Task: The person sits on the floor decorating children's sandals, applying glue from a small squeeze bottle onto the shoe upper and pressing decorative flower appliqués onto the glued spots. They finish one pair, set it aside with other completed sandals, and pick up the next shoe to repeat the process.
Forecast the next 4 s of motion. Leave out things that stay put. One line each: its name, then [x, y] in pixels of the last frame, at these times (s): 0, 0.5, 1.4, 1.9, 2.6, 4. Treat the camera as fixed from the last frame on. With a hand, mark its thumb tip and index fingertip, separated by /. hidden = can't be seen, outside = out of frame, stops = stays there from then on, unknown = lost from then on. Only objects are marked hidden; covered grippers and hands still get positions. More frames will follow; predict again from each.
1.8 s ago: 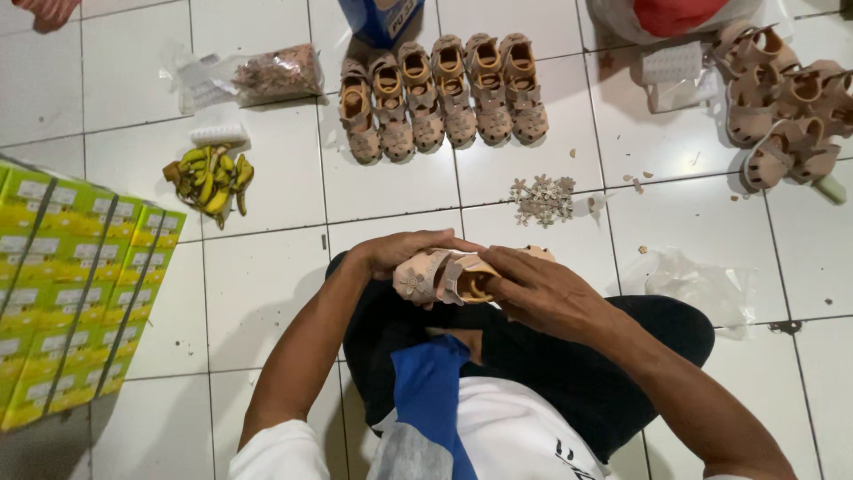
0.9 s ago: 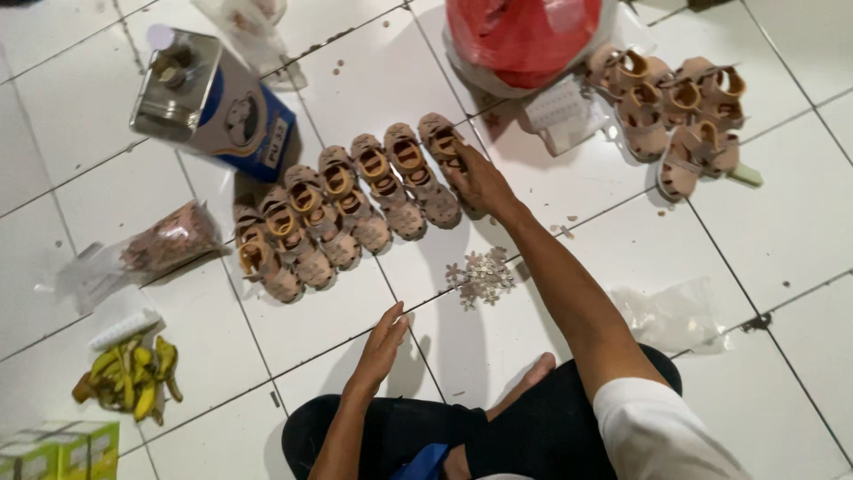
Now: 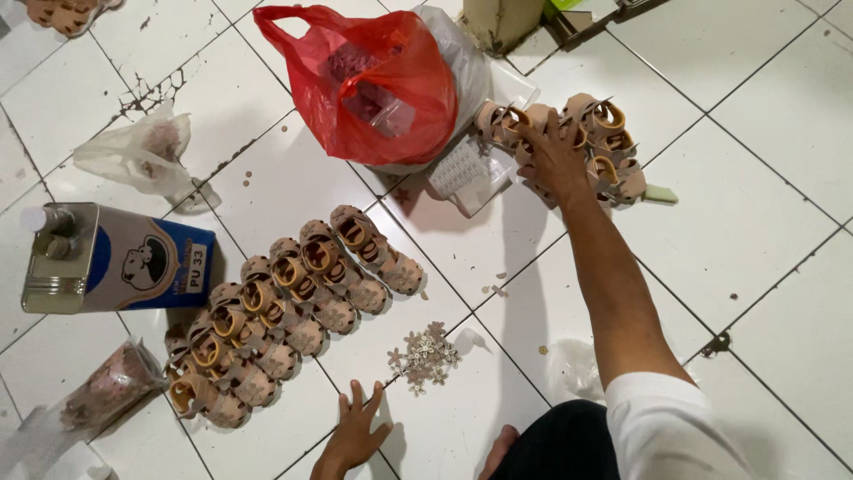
bunch of beige children's sandals: [540, 147] [547, 223] [528, 292] [514, 288] stops
beige child's sandal: [593, 120] [593, 120] [593, 120] [593, 120] [584, 191] [396, 465]
beige child's sandal: [620, 176] [620, 176] [620, 176] [620, 176] [611, 259] [453, 400]
left hand: [393, 426]/[379, 382] [394, 432]/[379, 384] [393, 420]/[378, 376] [391, 427]/[375, 380] [394, 433]/[377, 385] [365, 454]/[395, 432]
right hand: [523, 178]/[521, 131] [550, 227]/[542, 211] [582, 315]/[598, 293] [569, 244]/[597, 214] [596, 248]/[618, 213] [469, 409]/[471, 377]

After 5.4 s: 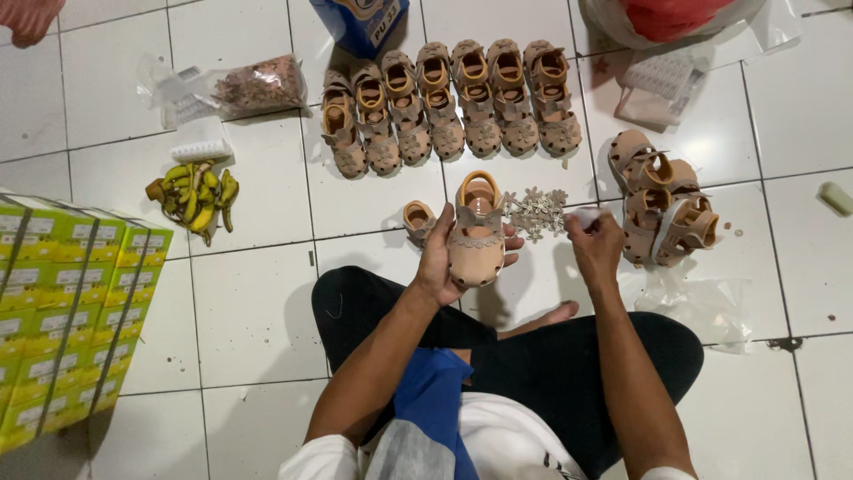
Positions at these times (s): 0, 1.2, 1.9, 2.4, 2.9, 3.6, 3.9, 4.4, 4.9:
beige child's sandal: [477, 232] [473, 212] [475, 212] [499, 195] [506, 193] [510, 197] stops
small white glue squeeze bottle: [585, 219] [571, 312] [553, 305] [582, 309] [589, 307] [591, 302] [589, 303] [589, 306] [591, 310]
left hand: [445, 203]/[501, 213] [435, 200]/[479, 192] [437, 200]/[477, 189] [452, 178]/[495, 159] [459, 176]/[507, 164] [466, 180]/[510, 171] [466, 183]/[512, 177] stops
right hand: [568, 211]/[578, 214] [572, 313]/[586, 297] [549, 309]/[564, 294] [577, 310]/[601, 303] [588, 314]/[610, 303] stops

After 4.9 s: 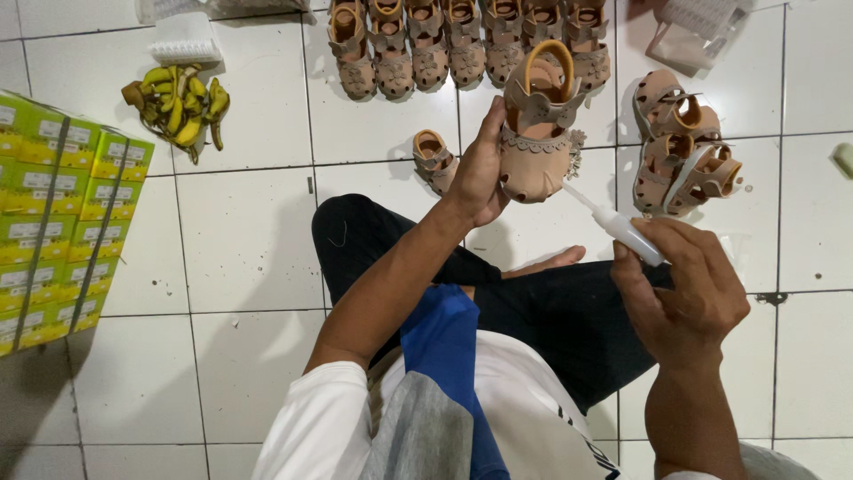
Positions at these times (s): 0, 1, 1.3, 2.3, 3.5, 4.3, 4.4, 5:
beige child's sandal: [540, 127] [521, 125] [493, 123] [483, 133] [532, 143] [528, 146] [528, 146] [532, 156]
small white glue squeeze bottle: [626, 235] [649, 221] [641, 163] [606, 158] stops
beige flower appliqué: hidden hidden hidden [556, 173] [540, 193] [535, 189] [535, 190] [531, 199]
left hand: [495, 102]/[540, 105] [482, 104]/[526, 101] [457, 103]/[503, 104] [449, 112]/[495, 115] [493, 121]/[533, 119] [489, 123]/[530, 119] [489, 124]/[528, 119] [499, 129]/[551, 143]
right hand: [617, 236]/[641, 228] [644, 231]/[669, 215] [621, 165]/[634, 167] [550, 169]/[553, 162] [557, 197]/[558, 193] [548, 190]/[552, 195] [548, 191]/[551, 195] [573, 185]/[570, 177]

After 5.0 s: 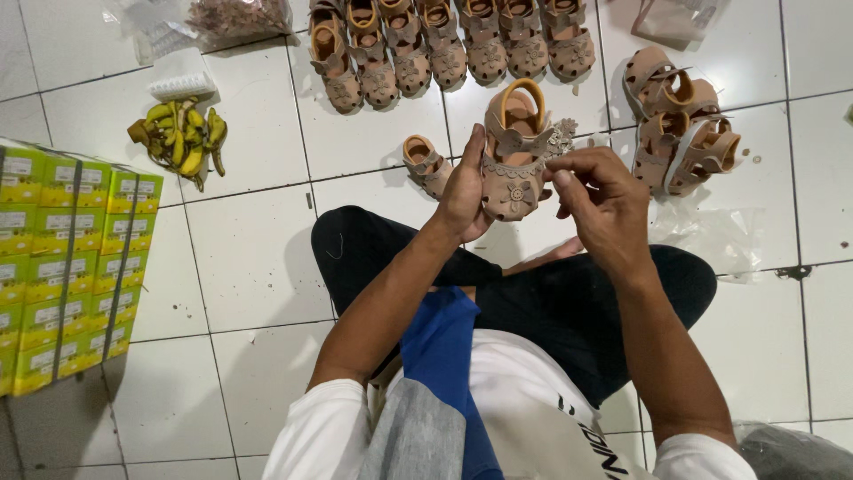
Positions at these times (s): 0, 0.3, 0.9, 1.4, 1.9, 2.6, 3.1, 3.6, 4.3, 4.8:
beige child's sandal: [514, 152] [530, 163] [554, 181] [553, 181] [548, 174] [488, 142] [480, 159] [464, 117] [464, 117] hidden
beige child's sandal: [425, 164] [425, 164] [425, 164] [425, 164] [425, 164] [425, 164] [425, 164] [425, 171] [483, 164] [492, 119]
beige flower appliqué: [517, 195] [524, 202] [537, 218] [531, 222] [528, 209] [494, 170] [486, 188] [471, 150] hidden hidden
left hand: [476, 128]/[532, 137] [493, 127]/[544, 135] [519, 145]/[547, 156] [523, 137]/[562, 155] [510, 135]/[543, 138] [456, 127]/[501, 125] [449, 143]/[470, 136] [429, 160]/[429, 149] [447, 142]/[496, 143] [447, 101]/[510, 105]
right hand: [551, 178]/[549, 170] [533, 212]/[532, 177] [527, 238]/[528, 234] [540, 234]/[535, 230] [526, 221]/[526, 222] [517, 225]/[519, 187] [464, 209]/[498, 154] [479, 185]/[506, 143] [535, 173]/[537, 165] [586, 127]/[608, 131]

